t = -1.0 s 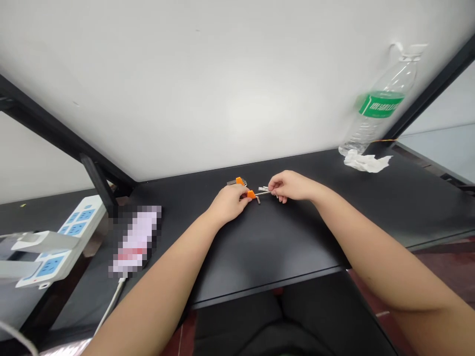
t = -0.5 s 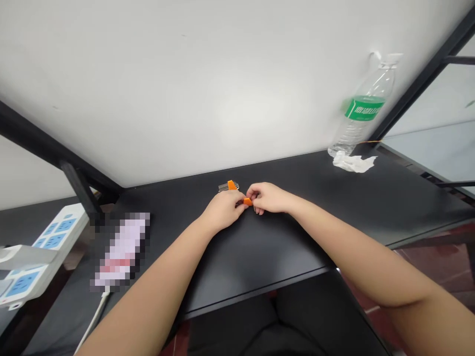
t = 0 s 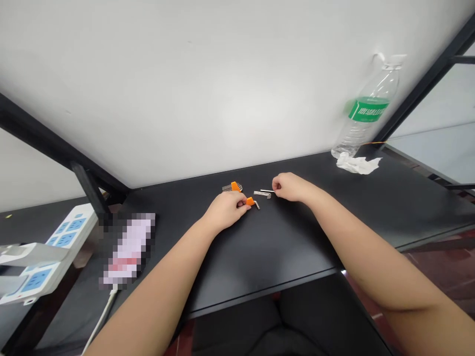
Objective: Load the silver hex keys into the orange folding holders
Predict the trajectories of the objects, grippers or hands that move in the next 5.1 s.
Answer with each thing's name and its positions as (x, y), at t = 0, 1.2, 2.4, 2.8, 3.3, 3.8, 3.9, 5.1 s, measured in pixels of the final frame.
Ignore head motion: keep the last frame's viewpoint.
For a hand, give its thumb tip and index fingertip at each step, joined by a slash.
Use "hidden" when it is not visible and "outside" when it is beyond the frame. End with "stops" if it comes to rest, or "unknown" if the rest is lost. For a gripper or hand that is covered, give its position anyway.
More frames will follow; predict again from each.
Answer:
silver hex key: (267, 191) (262, 203) (257, 205) hidden hidden hidden hidden hidden
silver hex key: hidden hidden hidden hidden (263, 194) (268, 191) (272, 191) (259, 202)
right hand: (280, 193)/(276, 193) (270, 202)/(267, 203) (259, 203)/(257, 203) (255, 204)/(255, 201) (275, 193)/(272, 195) (279, 200)/(278, 198) (279, 199)/(279, 197) (270, 203)/(269, 206)

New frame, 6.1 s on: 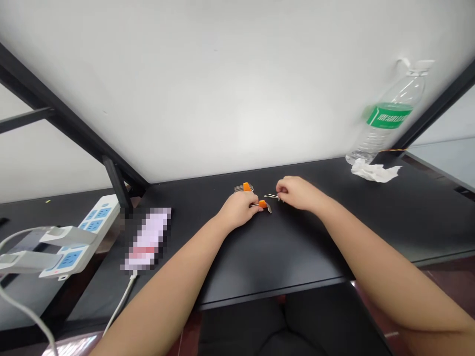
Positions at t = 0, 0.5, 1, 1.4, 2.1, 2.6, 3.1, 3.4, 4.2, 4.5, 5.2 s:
silver hex key: (274, 196) (284, 193) (271, 200) (272, 200) (270, 200) (267, 198) hidden hidden hidden hidden hidden
left hand: (262, 207)/(253, 211) (262, 206)/(253, 210) (261, 206)/(255, 210) (261, 206)/(256, 210) (262, 206)/(256, 210) (263, 205)/(261, 205) (261, 203)/(255, 208) (261, 203)/(255, 207) (261, 204)/(254, 208) (261, 204)/(261, 204) (260, 202)/(262, 203)
right hand: (280, 194)/(279, 195) (294, 201)/(293, 200) (285, 207)/(282, 205) (283, 204)/(280, 205) (272, 198)/(275, 200) (267, 194)/(269, 198) (268, 200)/(264, 200) (267, 201)/(265, 199) (280, 192)/(278, 193) (282, 195)/(279, 196) (286, 204)/(281, 202)

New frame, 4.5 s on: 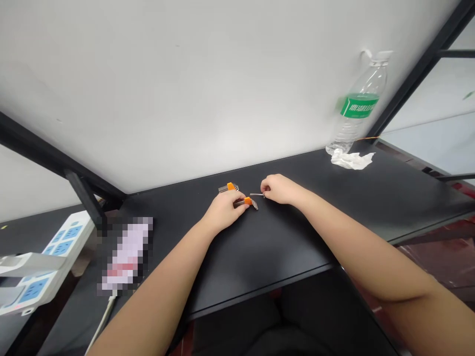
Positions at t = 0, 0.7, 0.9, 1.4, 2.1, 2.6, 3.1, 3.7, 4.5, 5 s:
right hand: (268, 194)/(265, 196) (271, 203)/(267, 201) (270, 203)/(266, 203) (265, 197)/(262, 200) (261, 196)/(261, 196) (271, 205)/(269, 204) (268, 202)/(265, 204) (269, 202)/(265, 203) (250, 201)/(247, 206) (253, 198)/(252, 206)

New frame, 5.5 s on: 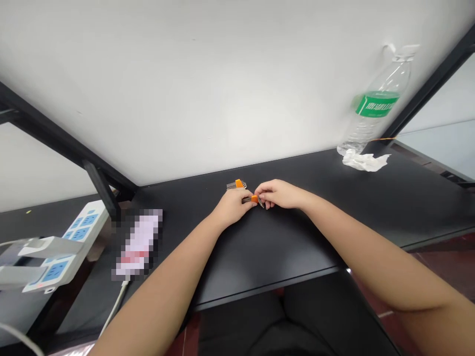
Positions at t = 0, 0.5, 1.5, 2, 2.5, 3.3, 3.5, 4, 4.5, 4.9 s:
orange hex key holder: (255, 198) (257, 199) (256, 200) (258, 199) (253, 193) (258, 201) (257, 202) (262, 193) (273, 175) (273, 177)
left hand: (256, 202)/(256, 202) (260, 204)/(257, 208) (259, 205)/(254, 208) (260, 205)/(256, 207) (258, 199)/(254, 201) (260, 206)/(253, 209) (260, 206)/(254, 209) (258, 203)/(257, 196) (238, 188)/(241, 183) (236, 181)/(237, 170)
right hand: (260, 197)/(256, 200) (261, 202)/(259, 203) (269, 210)/(269, 205) (265, 213)/(265, 207) (262, 208)/(269, 210) (259, 212)/(268, 208) (261, 217)/(271, 208) (266, 195)/(268, 196) (274, 178)/(277, 178) (272, 181)/(274, 180)

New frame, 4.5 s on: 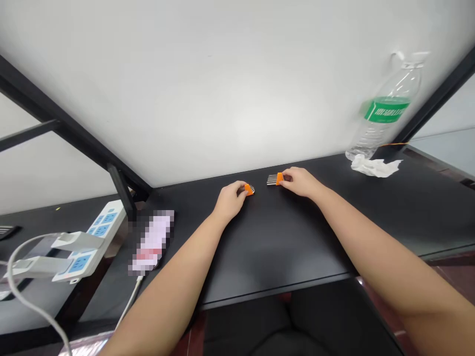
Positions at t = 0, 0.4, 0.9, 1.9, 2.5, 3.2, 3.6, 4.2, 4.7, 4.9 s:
orange hex key holder: (248, 189) (251, 193) (251, 190) (256, 195) (250, 197) (252, 198) (255, 199) (255, 199) (257, 202) (261, 205)
left hand: (246, 192)/(249, 187) (244, 184)/(244, 174) (255, 193)/(251, 193) (253, 201)/(255, 199) (241, 200)/(251, 192) (247, 198)/(251, 199) (256, 201)/(259, 202) (257, 202)/(261, 202) (261, 206)/(260, 207) (263, 211)/(263, 211)
right hand: (280, 182)/(284, 183) (278, 185)/(280, 184) (284, 172)/(286, 173) (263, 197)/(266, 201) unknown

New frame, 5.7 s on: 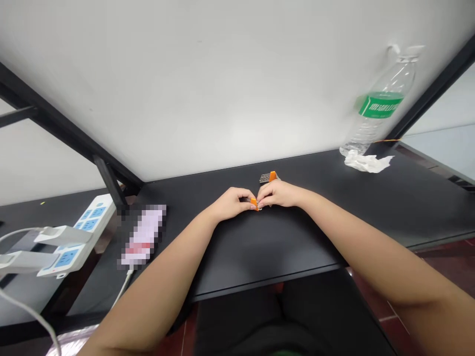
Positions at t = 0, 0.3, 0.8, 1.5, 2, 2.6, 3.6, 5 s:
orange hex key holder: (255, 203) (255, 198) (251, 199) (255, 197) (254, 197) (254, 193) (256, 191) (255, 201)
left hand: (259, 207)/(257, 206) (259, 203)/(256, 200) (254, 202)/(253, 199) (252, 205)/(257, 198) (255, 202)/(255, 200) (250, 196)/(258, 199) (257, 189)/(256, 186) (264, 205)/(256, 206)
right hand: (258, 207)/(259, 209) (257, 201)/(263, 205) (255, 200)/(259, 202) (254, 210)/(262, 214) (259, 201)/(255, 197) (255, 196)/(257, 198) (258, 190)/(261, 190) (259, 199)/(259, 201)

